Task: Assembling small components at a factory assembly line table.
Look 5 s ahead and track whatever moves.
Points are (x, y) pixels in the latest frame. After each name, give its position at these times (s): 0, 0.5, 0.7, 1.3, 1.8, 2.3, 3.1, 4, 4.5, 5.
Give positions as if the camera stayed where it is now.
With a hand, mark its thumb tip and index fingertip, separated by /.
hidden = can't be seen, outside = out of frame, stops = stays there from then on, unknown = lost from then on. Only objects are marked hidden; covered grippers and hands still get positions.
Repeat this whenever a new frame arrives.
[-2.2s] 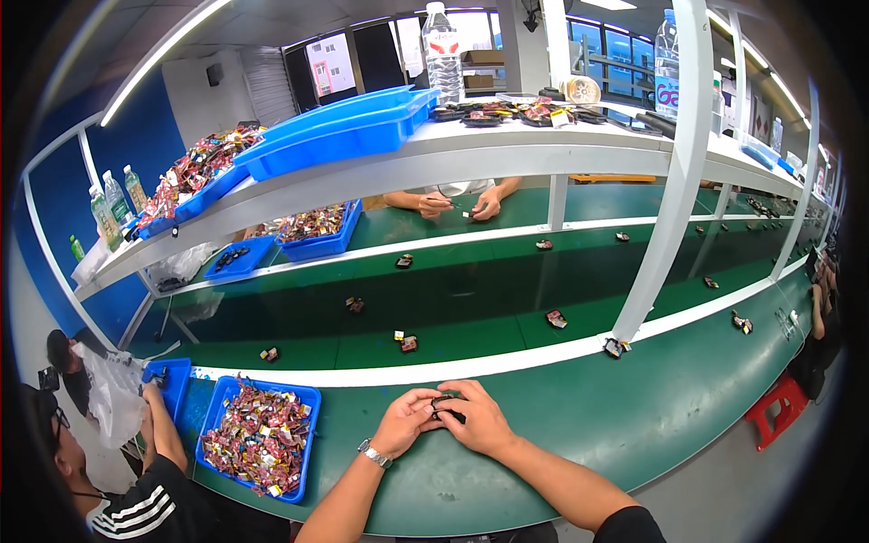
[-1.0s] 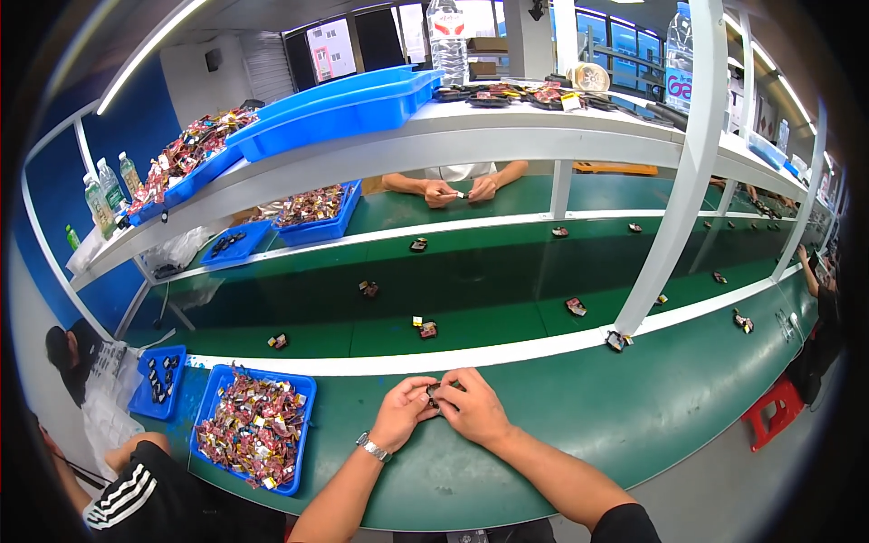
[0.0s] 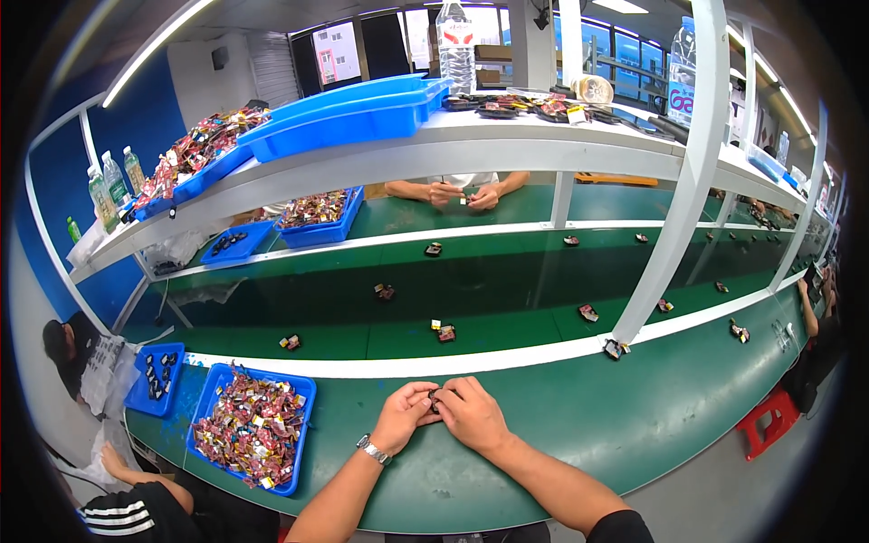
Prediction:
black housing with red circuit board: (434, 400) (435, 402) (439, 402) (435, 400) (437, 398) (436, 400) (592, 355) (591, 363) stops
black housing with red circuit board: (445, 333) (445, 333) (445, 333) (445, 333) (445, 333) (445, 333) (445, 333) (425, 419) (422, 407) (426, 405)
right hand: (440, 404)/(439, 396) (441, 404)/(441, 396) (441, 403)/(442, 396) (438, 405)/(439, 395) (442, 405)/(441, 397) (445, 407)/(441, 398) (591, 355)/(595, 345) (448, 412)/(443, 389) (447, 405)/(443, 389) (451, 411)/(446, 403)

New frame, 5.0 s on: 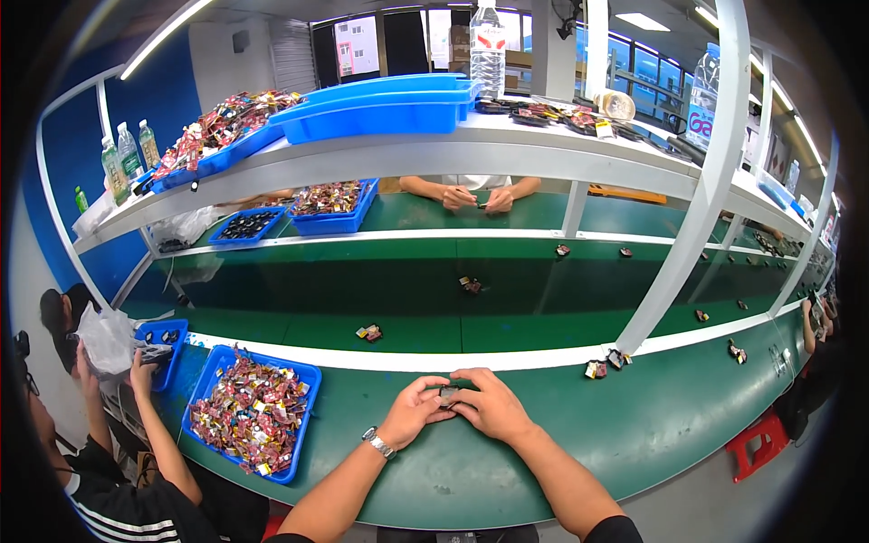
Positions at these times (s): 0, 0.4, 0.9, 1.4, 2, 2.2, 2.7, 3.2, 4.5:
black housing with red circuit board: (448, 396) (458, 398) (463, 401) (469, 398) (465, 398) (463, 397) (465, 395) (463, 395) (534, 316)
right hand: (458, 408)/(454, 398) (455, 408)/(452, 402) (453, 410)/(450, 402) (451, 407)/(448, 398) (450, 407)/(445, 398) (449, 407)/(443, 398) (445, 408)/(441, 395) (451, 400)/(449, 391) (527, 326)/(537, 314)

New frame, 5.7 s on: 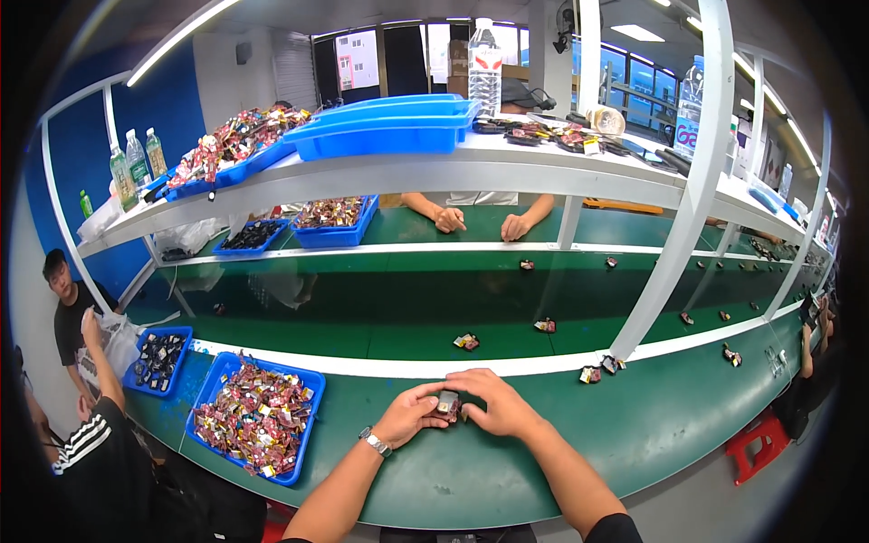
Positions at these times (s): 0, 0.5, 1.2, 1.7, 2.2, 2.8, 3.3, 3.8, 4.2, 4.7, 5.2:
black housing with red circuit board: (447, 406) (445, 397) (458, 397) (461, 395) (463, 394) (469, 392) (468, 391) (464, 389) (470, 389) (462, 390) (456, 393)
right hand: (464, 411)/(449, 384) (453, 416)/(450, 407) (450, 414)/(448, 408) (448, 414)/(444, 405) (448, 414)/(443, 404) (448, 412)/(444, 403) (449, 410)/(446, 402) (449, 413)/(442, 403) (449, 411)/(448, 403) stops

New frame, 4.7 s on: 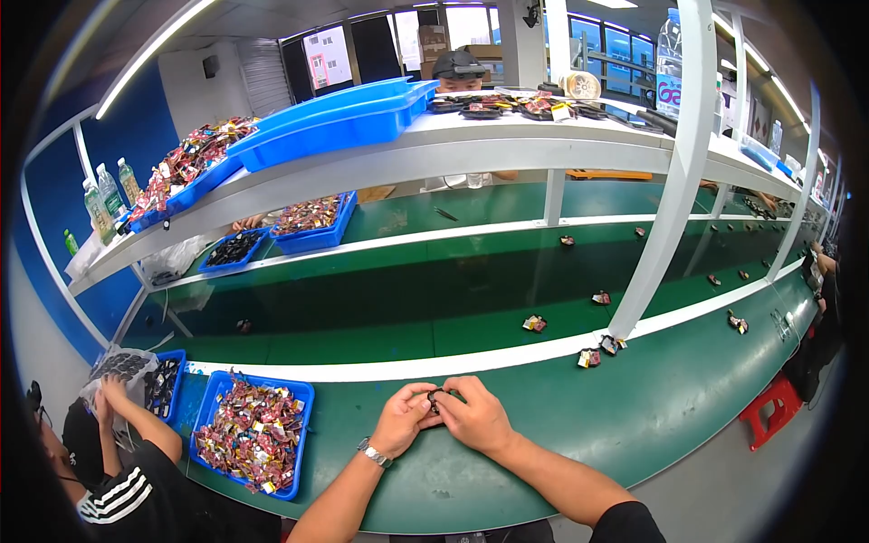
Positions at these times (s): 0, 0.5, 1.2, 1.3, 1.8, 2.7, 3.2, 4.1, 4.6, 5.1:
black housing with red circuit board: (434, 400) (431, 402) (426, 398) (429, 393) (558, 328) stops
black housing with red circuit board: (535, 323) (535, 323) (535, 323) (535, 323) (566, 318) (425, 412) (424, 404) (430, 406) stops
right hand: (443, 404)/(440, 397) (443, 404)/(439, 397) (436, 405)/(431, 394) (436, 398)/(433, 386) (568, 317)/(576, 295) (448, 403)/(436, 376) (447, 404)/(440, 392) (443, 412)/(442, 409) (439, 408)/(434, 400) (436, 412)/(430, 404)

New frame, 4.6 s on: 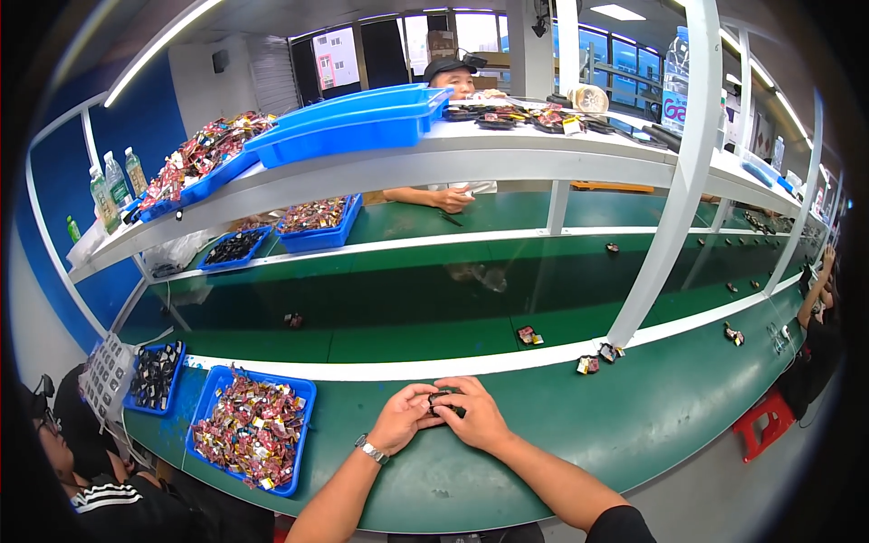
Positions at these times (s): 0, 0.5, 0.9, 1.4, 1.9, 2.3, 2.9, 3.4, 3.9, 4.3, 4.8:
black housing with red circuit board: (440, 402) (436, 402) (436, 402) (432, 401) (433, 400) (436, 400) (450, 384) (519, 331) stops
black housing with red circuit board: (293, 319) (293, 319) (293, 319) (293, 319) (293, 319) (293, 319) (293, 319) (293, 319) (323, 325) (397, 417) (416, 421)
left hand: (427, 402)/(434, 393) (427, 403)/(430, 393) (424, 403)/(428, 392) (426, 401)/(431, 389) (428, 401)/(434, 390) (426, 398)/(430, 388) (428, 394)/(429, 383) (395, 379)/(395, 377) (392, 375)/(390, 374) (394, 382)/(396, 382) (426, 390)/(436, 380)
right hand: (440, 409)/(436, 402) (437, 414)/(431, 405) (437, 413)/(430, 402) (441, 406)/(437, 398) (442, 407)/(436, 397) (444, 407)/(435, 398) (456, 374)/(455, 367) (415, 329)/(421, 312) (364, 330)/(370, 306) (449, 410)/(444, 381) (449, 406)/(438, 383)

